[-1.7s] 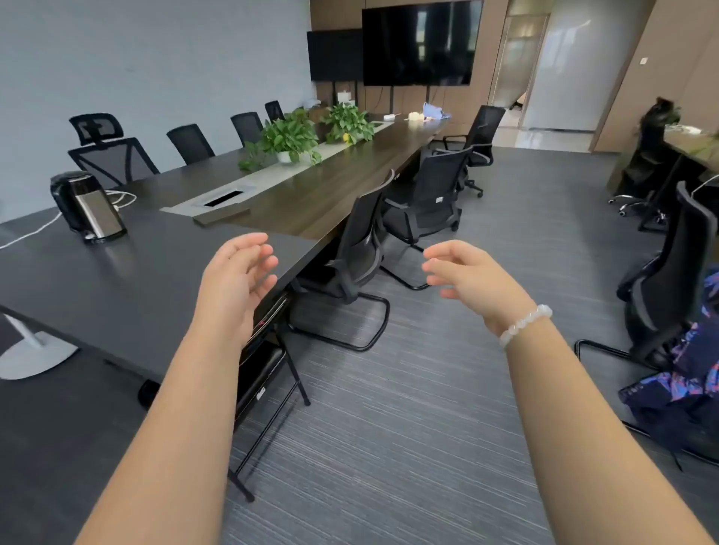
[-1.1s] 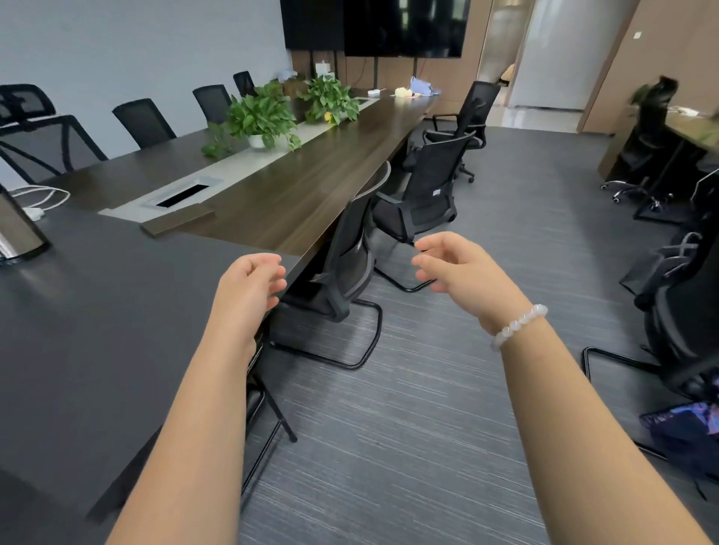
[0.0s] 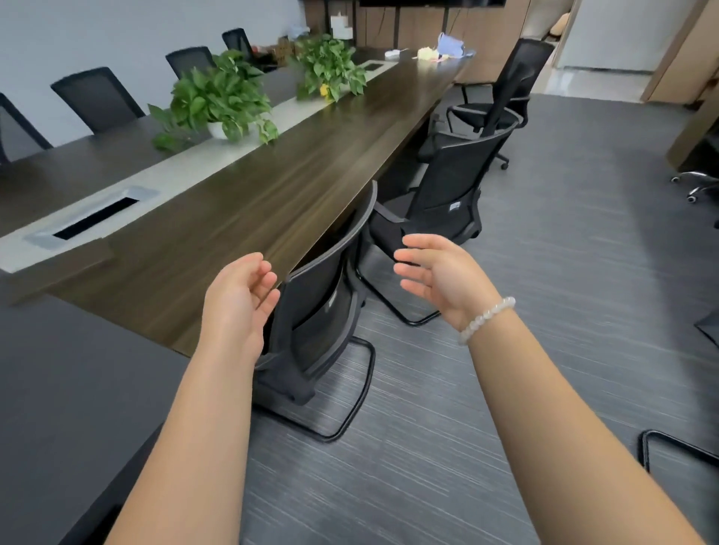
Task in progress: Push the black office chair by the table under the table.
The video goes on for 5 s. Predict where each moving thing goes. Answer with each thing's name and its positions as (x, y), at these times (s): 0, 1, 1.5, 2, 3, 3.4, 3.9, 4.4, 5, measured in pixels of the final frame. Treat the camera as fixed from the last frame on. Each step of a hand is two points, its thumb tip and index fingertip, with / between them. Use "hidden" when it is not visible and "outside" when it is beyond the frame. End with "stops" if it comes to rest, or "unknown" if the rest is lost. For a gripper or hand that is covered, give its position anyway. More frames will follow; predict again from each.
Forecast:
black mesh sled-base chair: (317, 315) (342, 297) (334, 306) (327, 313) (356, 276) stops
left hand: (259, 260)/(264, 256) (314, 230)/(319, 226) (356, 229)/(339, 237) (353, 229)/(337, 237) (423, 131)/(428, 126) (465, 112)/(470, 108) (471, 125)/(475, 123) (496, 133)/(480, 145) (502, 130)/(490, 144)
right hand: (405, 255)/(401, 240) (364, 202)/(376, 196) unknown

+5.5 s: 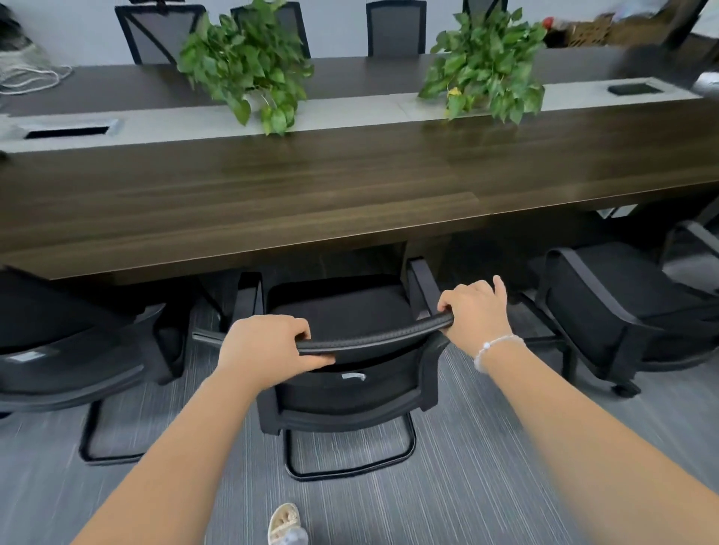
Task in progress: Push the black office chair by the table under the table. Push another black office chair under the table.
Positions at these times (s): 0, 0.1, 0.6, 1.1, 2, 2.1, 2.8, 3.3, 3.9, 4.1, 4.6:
black mesh sled-base chair: (346, 357) (347, 354) (339, 325) (332, 296) (338, 291) (482, 281) stops
black wheeled office chair: (629, 309) (629, 309) (629, 309) (629, 309) (629, 309) (629, 309) (629, 309) (629, 309) (629, 309) (629, 309) (651, 305)
left hand: (337, 353)/(307, 338) (335, 341)/(302, 331) (328, 283)/(295, 278) (316, 239)/(292, 233) (324, 239)/(329, 223) (345, 214)/(350, 195) (587, 207)/(589, 205) outside outside outside outside
right hand: (446, 316)/(441, 310) (441, 304)/(436, 300) (413, 257)/(416, 253) (395, 223)/(396, 220) (401, 219)/(386, 207) (402, 193)/(390, 184) outside outside outside outside outside

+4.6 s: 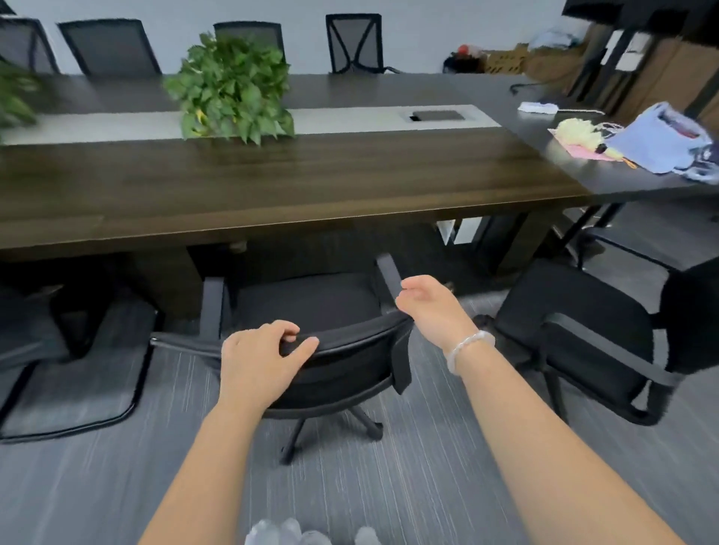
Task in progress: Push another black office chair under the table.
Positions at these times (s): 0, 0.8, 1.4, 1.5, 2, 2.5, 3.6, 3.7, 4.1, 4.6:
black wheeled office chair: (315, 343) (316, 316) (282, 295) (277, 291) (277, 291) (280, 285) (284, 295) stops
left hand: (314, 335)/(299, 329) (311, 282)/(291, 279) (260, 222)/(247, 228) (248, 213)/(236, 220) (234, 217)/(226, 219) (252, 207)/(238, 211) (589, 258)/(601, 255) (701, 304)/(718, 304) outside outside
right hand: (400, 294)/(402, 277) (350, 281)/(353, 264) (287, 216)/(301, 217) (274, 208)/(293, 212) (262, 214)/(289, 219) (276, 204)/(299, 208) (713, 293)/(690, 278) outside outside outside

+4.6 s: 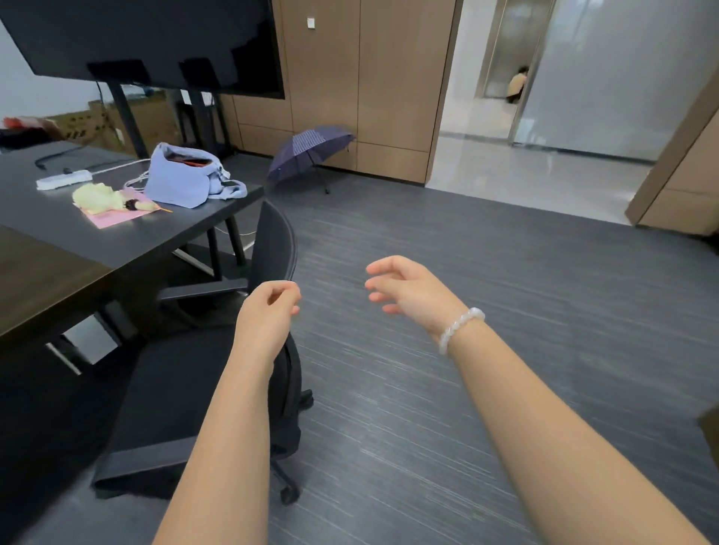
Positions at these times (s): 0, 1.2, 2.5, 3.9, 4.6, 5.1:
black wheeled office chair: (219, 376) (219, 376) (226, 335) outside outside outside
left hand: (294, 288)/(302, 286) (276, 243)/(268, 253) (219, 278)/(225, 294) outside outside outside
right hand: (373, 280)/(365, 272) (295, 197)/(282, 193) (246, 232)/(240, 242) outside outside outside

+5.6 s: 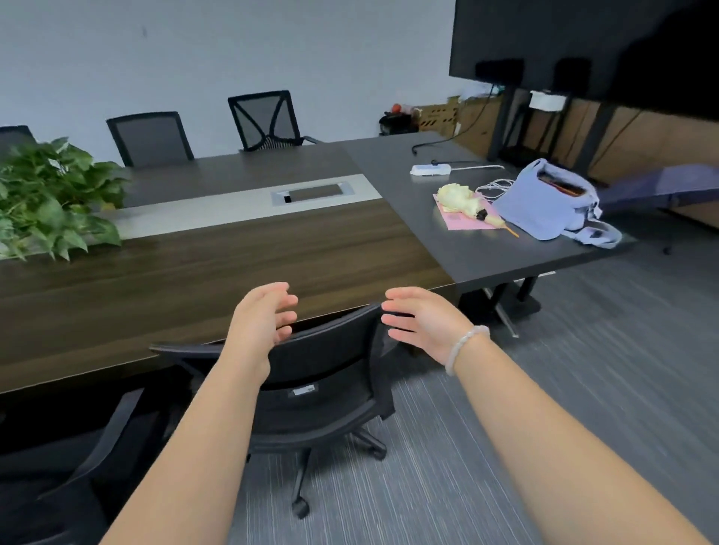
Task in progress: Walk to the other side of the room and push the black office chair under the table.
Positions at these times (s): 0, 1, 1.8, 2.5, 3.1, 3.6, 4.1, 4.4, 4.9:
left hand: (283, 289)/(288, 282) outside outside outside (710, 89)/(711, 87) (633, 77)/(633, 76) (563, 79)/(563, 79) (538, 61)/(538, 60) (484, 61)/(484, 60)
right hand: (392, 302)/(384, 295) outside outside outside outside (657, 68)/(651, 69) (585, 70)/(582, 70) (552, 58)/(548, 59) (494, 59)/(493, 58)

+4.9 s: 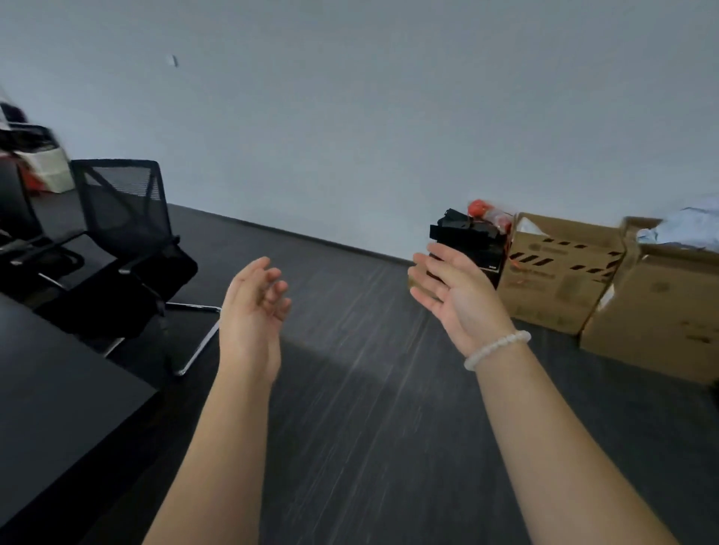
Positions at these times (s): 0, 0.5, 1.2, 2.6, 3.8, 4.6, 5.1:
left hand: (264, 267)/(266, 262) (210, 213)/(210, 210) (224, 166)/(224, 163) (155, 128)/(155, 123) (114, 144)/(110, 143) (115, 152)/(115, 158) (111, 157)/(113, 166)
right hand: (424, 258)/(426, 246) (315, 194)/(312, 189) (272, 154)/(269, 151) (189, 129)/(183, 127) (111, 123)/(105, 123) (88, 143)/(77, 147) (100, 153)/(93, 161)

